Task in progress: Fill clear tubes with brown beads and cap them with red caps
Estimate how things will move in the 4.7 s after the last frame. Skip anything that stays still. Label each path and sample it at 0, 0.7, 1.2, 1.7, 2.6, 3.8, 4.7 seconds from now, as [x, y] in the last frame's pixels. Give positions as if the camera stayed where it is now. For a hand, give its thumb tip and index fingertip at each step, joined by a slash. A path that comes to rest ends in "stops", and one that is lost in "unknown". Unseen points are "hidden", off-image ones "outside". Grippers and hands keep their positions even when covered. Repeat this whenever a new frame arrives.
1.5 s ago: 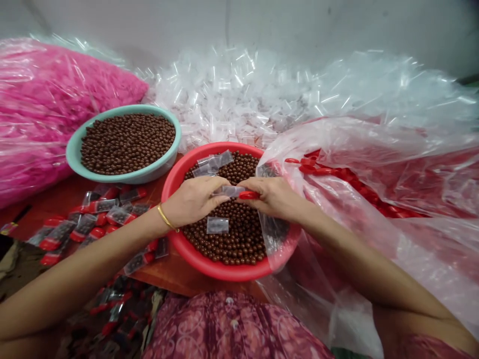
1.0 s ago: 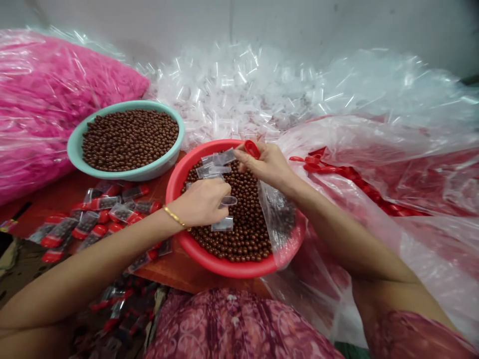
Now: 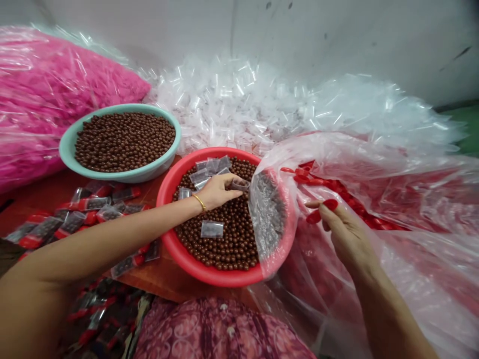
clear plastic tube: [238, 185] [237, 192] [237, 193] [235, 189] [232, 198] [236, 217] hidden
red cap: [329, 205] [249, 185] [254, 191] [249, 180] [240, 195] [239, 215] hidden
left hand: [242, 194]/[246, 185] [244, 204]/[248, 195] [242, 201]/[249, 192] [243, 201]/[242, 194] [239, 209]/[234, 204] [234, 220]/[233, 209] unknown
right hand: [316, 204]/[308, 205] [255, 196]/[255, 197] [249, 198]/[242, 186] [251, 186]/[240, 176] [245, 207]/[232, 184] [234, 171]/[222, 161] [299, 181]/[300, 175]

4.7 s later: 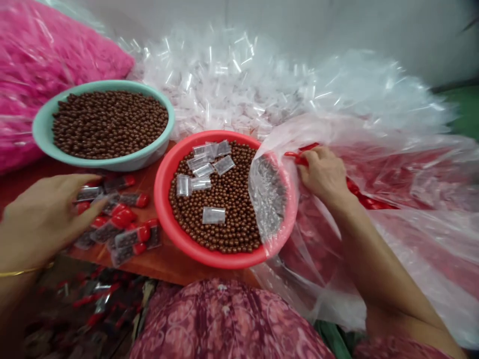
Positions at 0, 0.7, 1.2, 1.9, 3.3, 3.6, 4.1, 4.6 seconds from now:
clear plastic tube: [214, 215] [214, 215] [227, 192] [241, 169] [222, 177] [225, 176] [229, 183] [230, 184]
red cap: hidden [325, 197] [326, 197] [332, 199] [270, 185] [268, 186] [266, 179] [249, 172]
right hand: [299, 165]/[300, 159] [328, 183]/[315, 190] [332, 185]/[316, 191] [345, 183]/[325, 191] [271, 180]/[259, 183] [268, 181]/[259, 185] [267, 180]/[261, 181] [252, 174]/[244, 171]

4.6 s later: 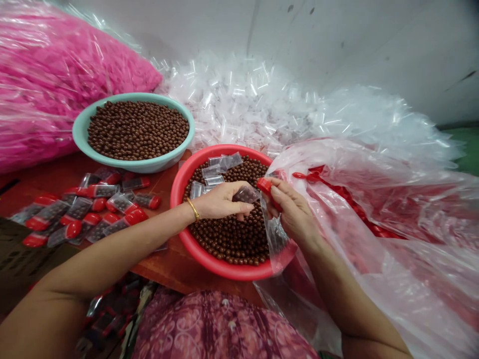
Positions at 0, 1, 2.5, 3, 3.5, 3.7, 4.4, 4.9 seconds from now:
clear plastic tube: [246, 194] [243, 195] [241, 215] hidden hidden hidden hidden hidden
red cap: [264, 185] [253, 191] [246, 214] hidden hidden hidden hidden hidden
clear plastic tube: [231, 194] [231, 194] [231, 194] [231, 194] [231, 194] [233, 191] [242, 195] [248, 191]
red cap: hidden hidden hidden hidden [320, 199] [327, 203] [340, 198] [341, 199]
left hand: [255, 209]/[254, 201] [253, 210]/[248, 206] [240, 223]/[239, 220] unknown
right hand: [268, 188]/[259, 184] [257, 202]/[251, 182] [245, 179]/[225, 161] [314, 178]/[313, 168] [329, 193]/[316, 189] [320, 200]/[318, 196] [328, 198]/[333, 203] [325, 199]/[330, 203]

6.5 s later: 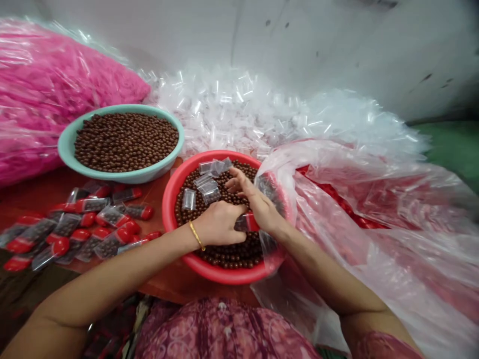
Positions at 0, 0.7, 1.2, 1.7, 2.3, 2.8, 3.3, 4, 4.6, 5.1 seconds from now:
clear plastic tube: [212, 195] [212, 195] [212, 195] [213, 195] [222, 193] [231, 191] [229, 200] [236, 208] [235, 203] [230, 196]
handful of red caps: hidden hidden hidden hidden [300, 183] [297, 189] [285, 190] stops
red cap: hidden hidden hidden hidden hidden hidden [250, 196] [262, 172] [239, 185] [242, 186]
right hand: [241, 177]/[224, 169] [340, 190]/[338, 197] unknown

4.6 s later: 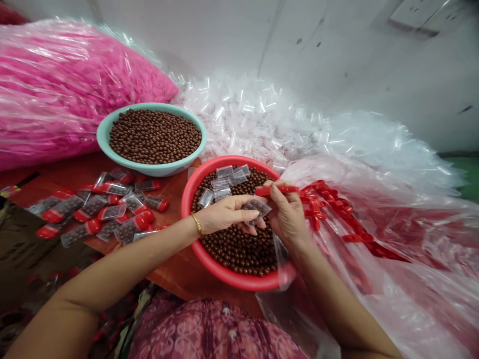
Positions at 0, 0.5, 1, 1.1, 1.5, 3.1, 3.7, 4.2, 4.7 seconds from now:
clear plastic tube: [257, 208] [253, 201] [247, 205] [247, 205] [245, 206] [250, 228] hidden hidden hidden
red cap: [263, 191] [265, 193] [256, 200] [256, 201] [254, 204] [259, 228] hidden hidden hidden
clear plastic tube: hidden hidden hidden hidden hidden [224, 193] [224, 193] [224, 193] [234, 202]
left hand: [267, 217]/[272, 210] [264, 212]/[263, 204] [265, 219]/[261, 210] [265, 221]/[263, 209] [264, 222]/[259, 214] [252, 239]/[250, 235] unknown
right hand: [272, 188]/[275, 189] [272, 199]/[278, 200] [262, 212]/[266, 214] [262, 212]/[264, 215] [257, 217]/[260, 214] [269, 185]/[241, 176] [293, 209]/[281, 200] [291, 211]/[285, 204] [282, 216]/[273, 211]

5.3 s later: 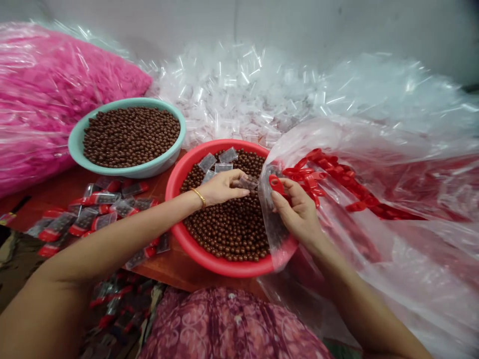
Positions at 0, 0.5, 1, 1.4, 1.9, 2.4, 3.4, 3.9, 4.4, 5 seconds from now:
clear plastic tube: [245, 183] [250, 187] [249, 183] [245, 181] [243, 179] [246, 185] [249, 197] [245, 210] hidden hidden
red cap: [276, 184] [263, 175] [262, 171] [255, 177] [256, 174] [256, 179] [256, 194] [250, 209] hidden hidden
left hand: [248, 193]/[251, 186] [255, 201]/[257, 192] [254, 194]/[255, 188] [250, 192]/[251, 186] [251, 189]/[249, 184] [253, 196]/[252, 190] [251, 209]/[247, 207] [245, 217]/[245, 208] unknown
right hand: [272, 191]/[269, 182] [263, 179]/[255, 180] [260, 180]/[260, 184] [258, 174]/[254, 179] [255, 183]/[254, 169] [257, 187]/[246, 180] [257, 184]/[246, 187] [243, 173]/[226, 162] [297, 188]/[299, 177] [309, 200]/[317, 189]

